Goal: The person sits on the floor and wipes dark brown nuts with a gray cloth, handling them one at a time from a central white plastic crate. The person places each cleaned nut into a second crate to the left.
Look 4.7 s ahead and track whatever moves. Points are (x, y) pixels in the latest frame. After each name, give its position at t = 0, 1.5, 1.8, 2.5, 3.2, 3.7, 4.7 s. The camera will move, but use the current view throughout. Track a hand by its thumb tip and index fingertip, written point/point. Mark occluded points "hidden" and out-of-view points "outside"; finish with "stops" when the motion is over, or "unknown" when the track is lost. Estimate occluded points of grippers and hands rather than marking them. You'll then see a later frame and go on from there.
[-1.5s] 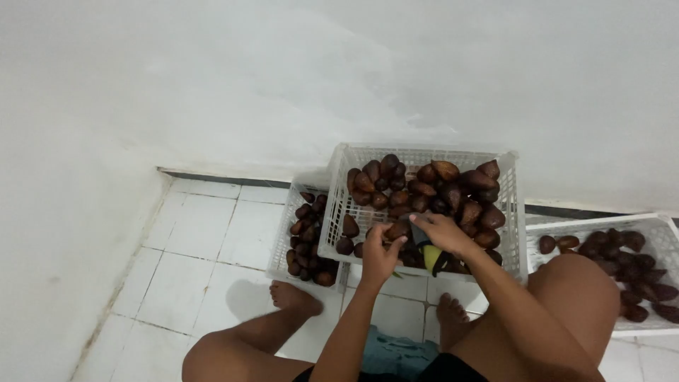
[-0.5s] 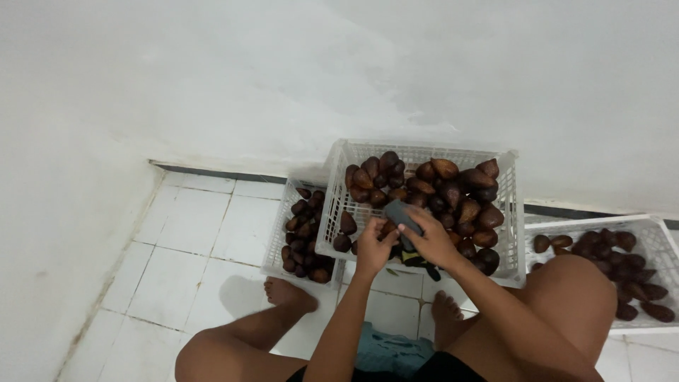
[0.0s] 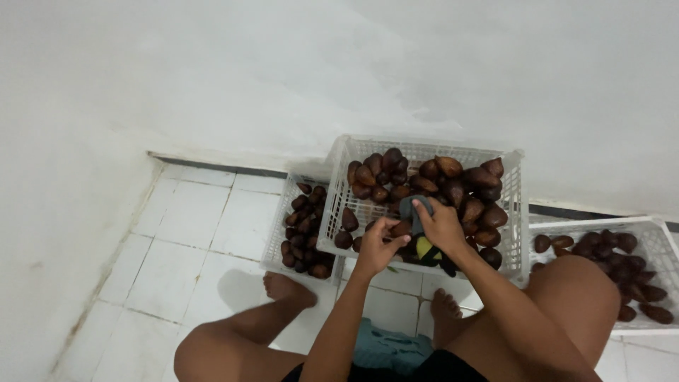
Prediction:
right hand: (417, 202)/(417, 213) (410, 213)/(411, 218) (422, 202)/(420, 205) (419, 202)/(422, 209) (409, 208)/(420, 220) (408, 220)/(408, 204) (411, 205)/(412, 209)

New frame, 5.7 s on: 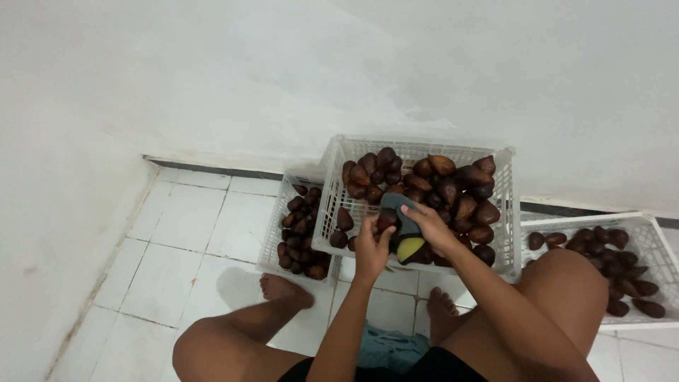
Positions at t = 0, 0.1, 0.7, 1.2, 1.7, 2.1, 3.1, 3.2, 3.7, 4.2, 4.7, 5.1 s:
gray and yellow cloth: (404, 221) (401, 218) (413, 224) (398, 222) (415, 227) (378, 230) (291, 272) (297, 267) (308, 210) (296, 210) (249, 215) (335, 218)
dark brown teardrop-shaped nut: (386, 219) (383, 218) (397, 230) (385, 229) (393, 227) (354, 236) (277, 266) hidden hidden hidden hidden hidden
left hand: (393, 226)/(383, 220) (389, 222)/(381, 218) (406, 241)/(399, 223) (395, 230)/(387, 222) (400, 236)/(395, 219) (345, 235)/(353, 227) (241, 213)/(239, 199) (242, 212)/(242, 198) (236, 211)/(237, 200) (237, 214)/(237, 201) (241, 188)/(240, 195) (288, 198)/(308, 199)
right hand: (405, 204)/(404, 203) (397, 211)/(394, 201) (409, 206)/(406, 205) (397, 229)/(392, 211) (406, 240)/(409, 210) (363, 245)/(371, 211) (271, 261)/(289, 255) (282, 250)/(296, 243) (307, 196)/(311, 205) (297, 197)/(303, 205) (253, 227)/(257, 207) (334, 227)/(337, 201)

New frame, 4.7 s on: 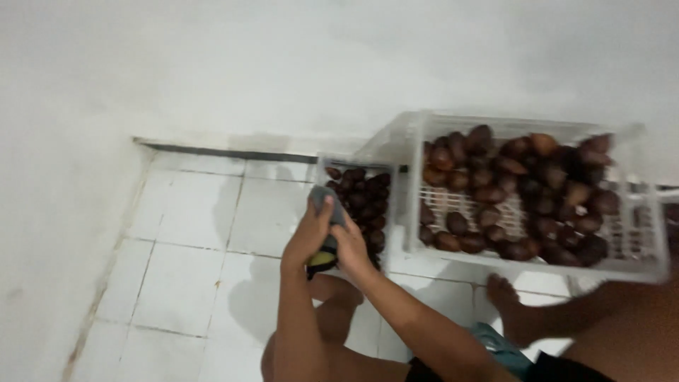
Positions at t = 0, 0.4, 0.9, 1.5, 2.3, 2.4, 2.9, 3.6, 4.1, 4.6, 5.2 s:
gray and yellow cloth: (328, 218) (451, 218) (676, 190) (657, 162) (572, 192) (567, 211) (535, 223) (550, 208) (522, 221) (543, 220) (552, 224)
dark brown teardrop-shaped nut: (489, 195) (489, 195) (489, 195) (493, 183) (505, 207) (500, 214) (524, 237) (505, 219) (517, 235) (507, 217) (524, 245)
left hand: (335, 188)/(314, 193) (410, 199)/(412, 195) (478, 232)/(476, 221) (507, 208)/(497, 188) (522, 215)/(506, 196) (510, 221)/(496, 206) (535, 249)/(535, 236) (506, 221)/(493, 212) (531, 246)/(520, 227) (517, 231)/(498, 214) (537, 262)/(519, 239)
right hand: (329, 230)/(327, 204) (455, 230)/(448, 196) outside (673, 161)/outside (572, 214)/(580, 182) (566, 233)/(575, 199) (538, 209)/(530, 217) (561, 206)/(553, 188) (524, 204)/(524, 220) (557, 211)/(546, 194) (541, 213)/(546, 226)

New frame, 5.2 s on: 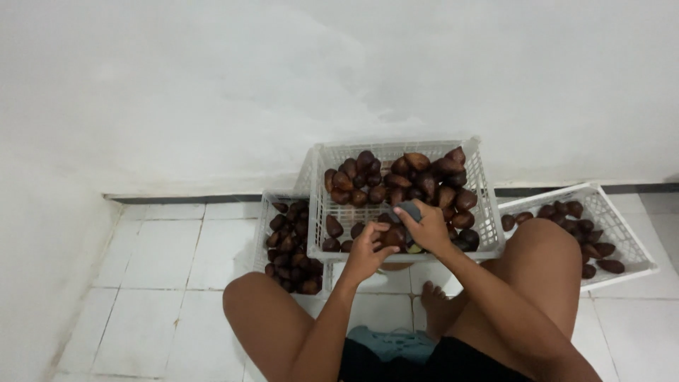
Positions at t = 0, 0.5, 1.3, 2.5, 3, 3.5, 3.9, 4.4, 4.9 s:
gray and yellow cloth: (408, 216) (389, 228) (390, 223) (395, 224) (408, 207) (402, 210) stops
dark brown teardrop-shaped nut: (392, 236) (377, 238) (377, 235) (379, 236) (379, 222) stops
left hand: (399, 248)/(386, 231) (393, 241)/(388, 222) (393, 233)/(384, 230) (395, 238)/(387, 216) (382, 230)/(371, 209) (381, 228)/(373, 213) (382, 229)/(375, 213) (384, 232)/(372, 217) (381, 229)/(369, 220)
right hand: (398, 209)/(406, 219) (383, 235)/(386, 217) (384, 230)/(389, 212) (402, 231)/(391, 217) (412, 214)/(406, 201) (403, 216)/(399, 200) stops

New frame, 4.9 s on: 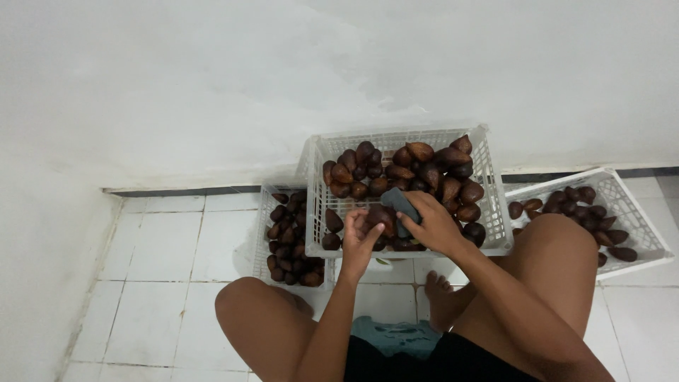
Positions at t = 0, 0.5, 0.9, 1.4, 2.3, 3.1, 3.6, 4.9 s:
gray and yellow cloth: (400, 207) (385, 218) (396, 214) (391, 210) (415, 196) (415, 200) (389, 212) (406, 206)
left hand: (379, 225)/(367, 215) (388, 226)/(380, 214) (393, 233)/(380, 223) (392, 230)/(379, 221) (387, 225)/(375, 221) (389, 226)/(377, 216) (385, 228)/(374, 213) (382, 227)/(376, 210)
right hand: (399, 213)/(398, 194) (378, 239)/(381, 207) (389, 215)/(400, 218) (392, 215)/(392, 202) (419, 192)/(413, 189) (424, 188)/(419, 194) (384, 221)/(388, 199) (399, 205)/(403, 191)

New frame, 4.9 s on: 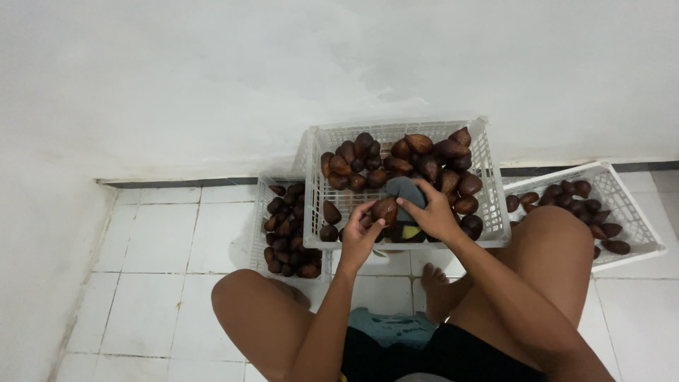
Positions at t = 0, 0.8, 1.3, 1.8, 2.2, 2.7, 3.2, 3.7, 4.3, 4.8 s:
gray and yellow cloth: (406, 198) (403, 199) (395, 199) (393, 207) (407, 203) (405, 207) (405, 216) (409, 198) (399, 211) (394, 212)
dark brown teardrop-shaped nut: (384, 209) (373, 204) (374, 208) (380, 219) (390, 221) (370, 208) (384, 221) (383, 215) (390, 229) (380, 225)
left hand: (382, 220)/(376, 203) (374, 213)/(363, 199) (376, 216)/(366, 197) (391, 226)/(382, 212) (393, 234)/(387, 210) (380, 218)/(366, 203) (401, 230)/(389, 210) (393, 223)/(380, 213) (399, 240)/(387, 228) (396, 231)/(389, 223)
right hand: (399, 198)/(403, 184) (400, 199)/(401, 185) (398, 207)/(398, 192) (393, 207)/(390, 195) (403, 186)/(410, 201) (406, 176)/(401, 185) (395, 199)/(395, 207) (413, 181)/(411, 178) (389, 206)/(400, 210) (385, 222)/(393, 200)

